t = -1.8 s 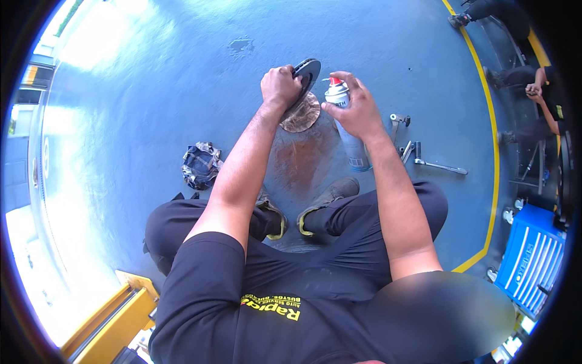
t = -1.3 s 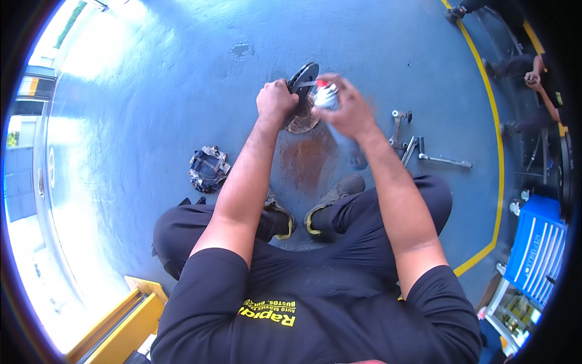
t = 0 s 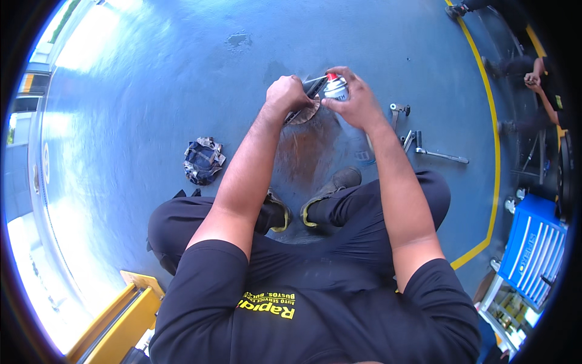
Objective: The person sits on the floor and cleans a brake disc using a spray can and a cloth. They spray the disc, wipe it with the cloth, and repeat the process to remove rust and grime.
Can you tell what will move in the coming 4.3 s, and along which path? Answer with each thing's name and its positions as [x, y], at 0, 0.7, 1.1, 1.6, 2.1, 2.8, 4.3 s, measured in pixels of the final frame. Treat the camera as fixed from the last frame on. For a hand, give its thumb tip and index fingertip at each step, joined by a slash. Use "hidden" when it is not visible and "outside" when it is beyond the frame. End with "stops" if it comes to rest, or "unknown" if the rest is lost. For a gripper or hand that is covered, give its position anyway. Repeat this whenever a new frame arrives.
dark metal brake disc: [306, 96] [309, 85] [310, 79] [305, 80] [305, 79] [313, 80] [307, 80]
aerosol spray can with red nozzle: [347, 116] [348, 122] [344, 116] [328, 111] [331, 106] [348, 112] [349, 114]
left hand: [310, 103]/[297, 94] [309, 99]/[302, 88] [305, 90]/[301, 85] [295, 85]/[292, 80] [298, 83]/[293, 81] [310, 88]/[302, 85] [300, 83]/[294, 76]

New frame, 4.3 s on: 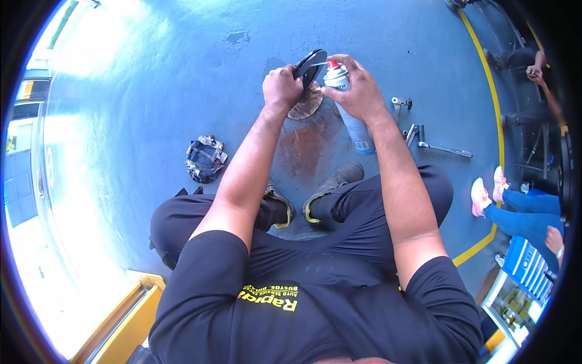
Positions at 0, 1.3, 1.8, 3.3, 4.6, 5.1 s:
dark metal brake disc: [306, 75] [310, 81] [310, 78] [294, 86] [296, 87] [298, 89]
aerosol spray can with red nozzle: [349, 108] [347, 119] [350, 118] [335, 118] [323, 129] [338, 113]
left hand: [300, 78]/[294, 71] [317, 88]/[306, 83] [316, 89]/[307, 79] [291, 89]/[291, 72] [300, 78]/[296, 71] [307, 87]/[299, 69]
right hand: [324, 91]/[329, 62] [321, 103]/[322, 72] [326, 104]/[327, 74] [311, 105]/[311, 74] [303, 127]/[293, 100] [316, 103]/[316, 74]

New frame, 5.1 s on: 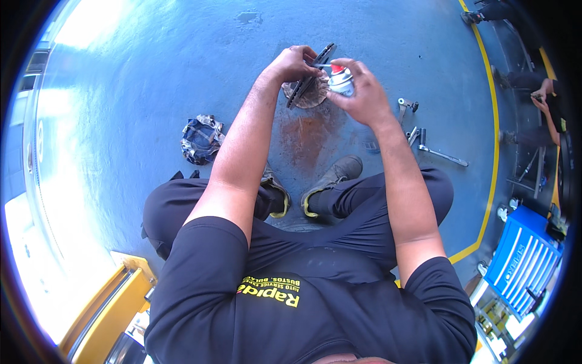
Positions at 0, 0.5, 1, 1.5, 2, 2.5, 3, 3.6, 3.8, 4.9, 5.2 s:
dark metal brake disc: [310, 76] [310, 81] [310, 79] [309, 78] [315, 68] [318, 58] [321, 58] [325, 64] [322, 60] [323, 88] [322, 86]
aerosol spray can with red nozzle: [353, 106] [356, 108] [354, 108] [362, 107] [361, 101] [357, 104] [358, 105] [359, 92] [353, 92] [370, 115] [374, 115]
left hand: [321, 76]/[314, 57] [324, 81]/[321, 58] [316, 75]/[315, 57] [314, 72]/[307, 59] [312, 57]/[306, 50] [316, 58]/[313, 47] [317, 66]/[312, 57] [323, 74]/[318, 68] [320, 68]/[315, 62] [329, 109]/[320, 98] [328, 101]/[319, 93]
right hand: [332, 93]/[336, 64] [336, 88]/[342, 59] [334, 90]/[341, 61] [337, 88]/[346, 57] [339, 80]/[347, 48] [336, 84]/[341, 55] [337, 86]/[342, 56] [341, 89]/[347, 59] [334, 90]/[341, 61] [346, 101]/[346, 72] [351, 101]/[350, 71]

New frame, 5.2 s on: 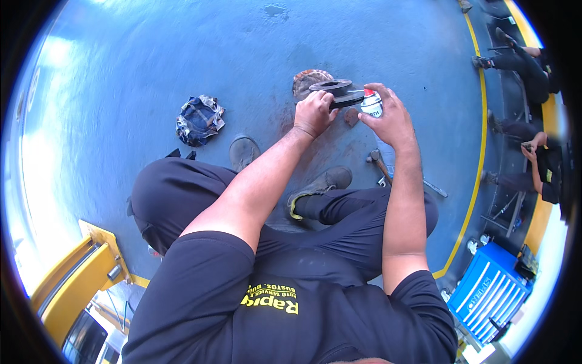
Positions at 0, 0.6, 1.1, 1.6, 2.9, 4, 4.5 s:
dark metal brake disc: [335, 95] [337, 87] [340, 75] [334, 77] [336, 67] [341, 76] [348, 77]
aerosol spray can with red nozzle: [380, 133] [378, 131] [369, 125] [365, 126] [372, 119] [351, 112] [349, 113]
left hand: [336, 110]/[330, 101] [340, 98]/[335, 89] [332, 83]/[333, 72] [323, 79]/[322, 76] [330, 76]/[325, 68] [336, 86]/[332, 80] [339, 86]/[341, 78]
right hand: [362, 115]/[368, 88] [360, 114]/[367, 86] [352, 106]/[363, 80] [352, 105]/[363, 79] [355, 97]/[369, 72] [342, 108]/[350, 80] [344, 110]/[350, 83]

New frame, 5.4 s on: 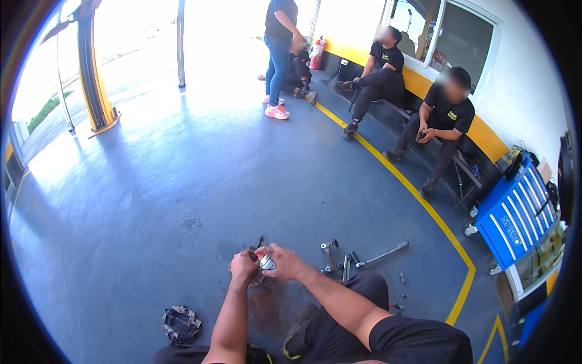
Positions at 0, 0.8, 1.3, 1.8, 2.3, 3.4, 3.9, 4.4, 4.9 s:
dark metal brake disc: [255, 250] [248, 250] [250, 249] [251, 248] [251, 253] [252, 252] [250, 254] [244, 260] [242, 266]
left hand: [256, 260]/[255, 254] [251, 256]/[243, 254] [255, 257]/[247, 251] [254, 257]/[247, 253] [253, 259]/[246, 254] [254, 259]/[248, 254] [254, 259]/[245, 255] [242, 262]/[234, 258] [240, 263]/[235, 259]

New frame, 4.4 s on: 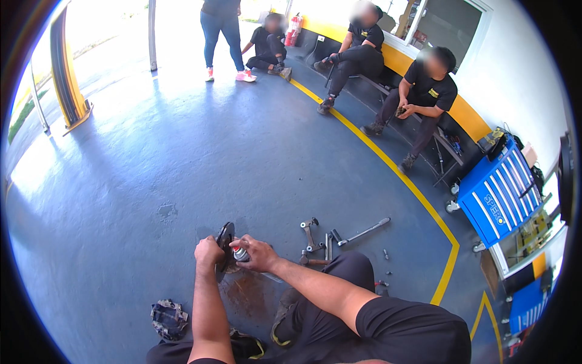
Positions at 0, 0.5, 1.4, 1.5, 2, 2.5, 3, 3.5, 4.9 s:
aerosol spray can with red nozzle: [250, 261] [247, 261] [248, 261] [247, 248] [249, 266] [250, 266] [251, 268] [254, 262] [238, 263]
left hand: [221, 249]/[213, 245] [219, 249]/[214, 246] [230, 248]/[221, 246] [228, 249]/[219, 246] [228, 249]/[219, 246] [235, 246]/[223, 245] [237, 246]/[223, 246] [230, 240]/[224, 239] [209, 246]/[209, 235]
right hand: [239, 264]/[231, 244] [236, 264]/[228, 244] [235, 260]/[232, 237] [238, 244]/[244, 220] [234, 261]/[233, 238] [234, 265]/[231, 245] [235, 266]/[232, 247] [237, 257]/[237, 239] [230, 271]/[226, 257]

